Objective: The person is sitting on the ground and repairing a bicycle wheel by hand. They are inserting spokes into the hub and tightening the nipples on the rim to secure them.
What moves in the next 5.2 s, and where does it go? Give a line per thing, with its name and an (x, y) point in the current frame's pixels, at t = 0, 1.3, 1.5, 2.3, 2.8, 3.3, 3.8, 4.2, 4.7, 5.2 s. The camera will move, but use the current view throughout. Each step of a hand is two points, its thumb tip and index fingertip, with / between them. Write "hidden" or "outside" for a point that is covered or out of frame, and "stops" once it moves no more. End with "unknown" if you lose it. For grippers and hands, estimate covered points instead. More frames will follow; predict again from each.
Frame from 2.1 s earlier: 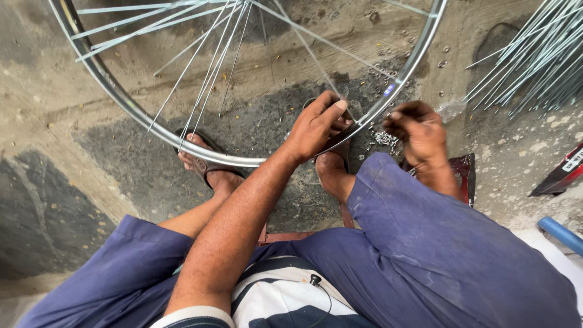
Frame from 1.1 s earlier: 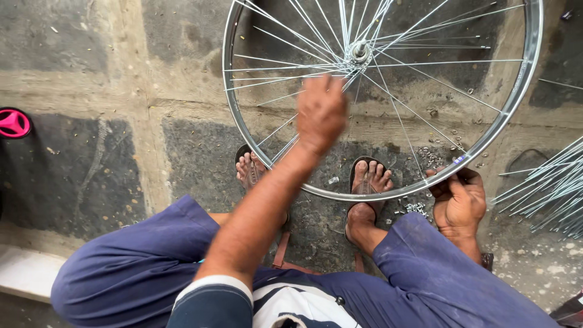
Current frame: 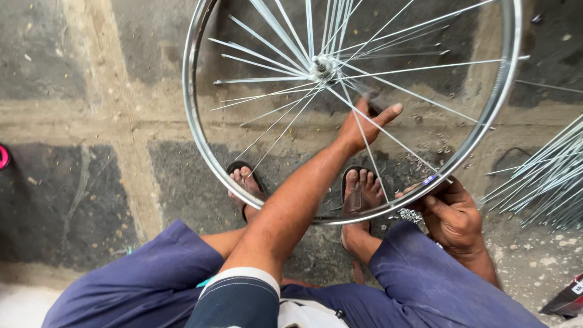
silver spoked bicycle wheel: (330, 67) (303, 81) (301, 81) (303, 73) (308, 95) (301, 115) (299, 106) (296, 98) (296, 79) (294, 75)
left hand: (395, 112)/(372, 98) (322, 157)/(317, 154) (309, 117)/(309, 113) (294, 169)/(290, 172) (361, 185)/(353, 180) (366, 180)/(364, 179) (366, 180)/(364, 181) (367, 179)/(364, 180) (380, 187)/(374, 183) (380, 184)/(372, 177)
right hand: (430, 197)/(429, 179) (421, 165)/(423, 158) (421, 168)/(424, 161) (424, 162)/(427, 156) (430, 159)/(434, 152) (390, 194)/(400, 189) (378, 194)/(390, 197) (379, 193)/(392, 194) (415, 174)/(422, 170) (442, 140)/(444, 138)

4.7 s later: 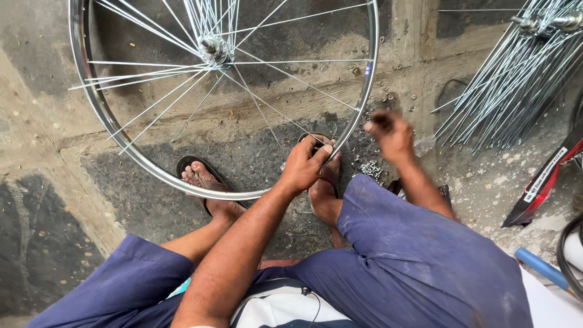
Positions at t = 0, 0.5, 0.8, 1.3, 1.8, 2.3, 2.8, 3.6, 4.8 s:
silver spoked bicycle wheel: (217, 52) (214, 48) (217, 69) (222, 61) (236, 63) (219, 59) (222, 73) (244, 103) (223, 53)
left hand: (332, 146)/(327, 144) (331, 143)/(323, 138) (329, 144)/(322, 140) (329, 152)/(323, 151) (324, 153)/(321, 153) (332, 147)/(329, 143) (336, 141)/(326, 144) (320, 150)/(317, 150) (332, 150)/(327, 146)
right hand: (366, 127)/(372, 121) (385, 87)/(387, 85) (389, 108)/(391, 104) (394, 177)/(395, 173) (385, 177)/(379, 175) (386, 157)/(387, 154) (367, 141)/(369, 133) (360, 128)/(364, 122) (342, 166)/(348, 159)

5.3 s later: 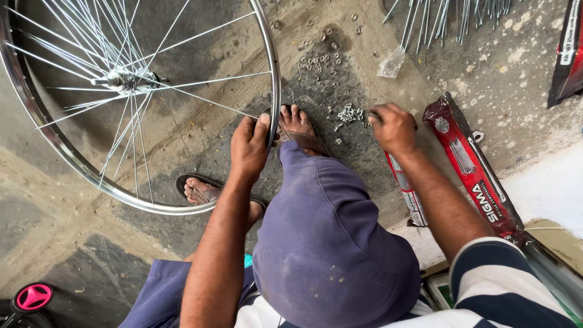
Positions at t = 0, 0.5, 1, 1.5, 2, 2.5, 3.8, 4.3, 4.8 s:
silver spoked bicycle wheel: (130, 80) (127, 80) (137, 76) (136, 82) (135, 81) (151, 92) (209, 109) (150, 82) (149, 79)
left hand: (267, 116)/(271, 122) (268, 115)/(271, 120) (279, 113)/(281, 115) (283, 99)/(283, 98) (293, 105)/(295, 99) (293, 102)/(295, 96) (294, 92)/(283, 87) (150, 139)/(148, 131) (196, 121)/(198, 124)
right hand: (370, 116)/(373, 108) (365, 115)/(369, 112) (354, 94)/(358, 92) (329, 93)/(330, 87) (293, 102)/(296, 95) (308, 94)/(300, 90) (316, 72)/(312, 54) (314, 73)/(311, 65) (312, 77)/(309, 66)

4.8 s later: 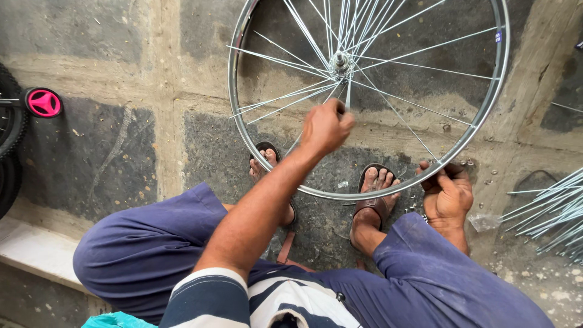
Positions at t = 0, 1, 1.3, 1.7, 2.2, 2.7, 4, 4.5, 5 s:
silver spoked bicycle wheel: (346, 65) (345, 68) (346, 67) (345, 68) (345, 66) (348, 64) (346, 79) (337, 91) (341, 91)
left hand: (344, 118)/(342, 121) (315, 69)/(315, 65) (295, 90)/(294, 96) (350, 123)/(338, 85) (334, 106)/(350, 63) (364, 93)/(347, 59) (364, 179)/(352, 154) (398, 169)/(396, 174) (400, 168)/(396, 174)
right hand: (441, 170)/(446, 162) (439, 172)/(443, 163) (439, 171)/(444, 162) (437, 172)/(441, 163) (439, 172)/(440, 162) (440, 172)/(441, 162) (442, 167)/(445, 158) (432, 177)/(437, 174) (408, 184)/(423, 187)

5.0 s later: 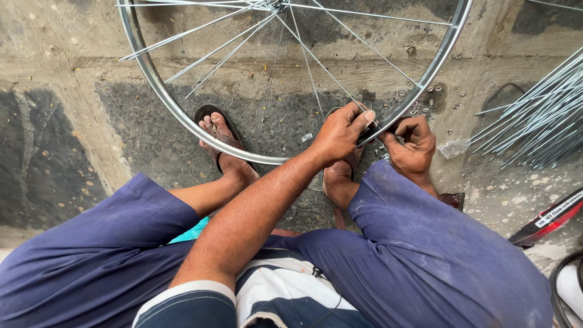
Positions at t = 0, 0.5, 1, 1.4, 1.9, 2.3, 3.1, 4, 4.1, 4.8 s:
silver spoked bicycle wheel: (287, 23) outside outside outside outside (306, 5) (291, 35) (249, 43) (253, 37) (313, 9)
left hand: (372, 114)/(368, 120) (383, 119)/(375, 119) (384, 114)/(374, 118) (384, 116)/(377, 113) (382, 125)/(378, 122) (367, 139)/(362, 139) (355, 152)/(350, 151) (362, 157)/(355, 166) (360, 157)/(355, 169) (380, 121)/(381, 104)
right hand: (382, 130)/(399, 132) (389, 128)/(400, 118) (448, 89)/(451, 87) (439, 72)/(439, 72) (423, 147)/(423, 144) (414, 183)/(414, 177) (398, 171)/(398, 170) unknown

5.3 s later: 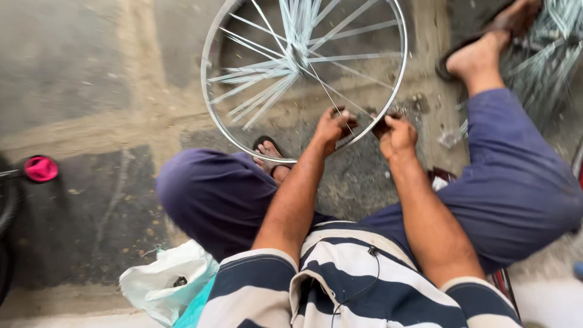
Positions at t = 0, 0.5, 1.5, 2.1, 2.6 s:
silver spoked bicycle wheel: (299, 60) (310, 58) (305, 57) (295, 78) (302, 73)
left hand: (346, 112)/(344, 108) (363, 117)/(362, 124) (369, 107)/(366, 116) (369, 115)/(364, 124) (369, 120)/(365, 126)
right hand: (388, 113)/(387, 106) (402, 111)/(404, 106) (372, 120)/(383, 119) (397, 127)/(402, 122) (381, 150)/(384, 149)

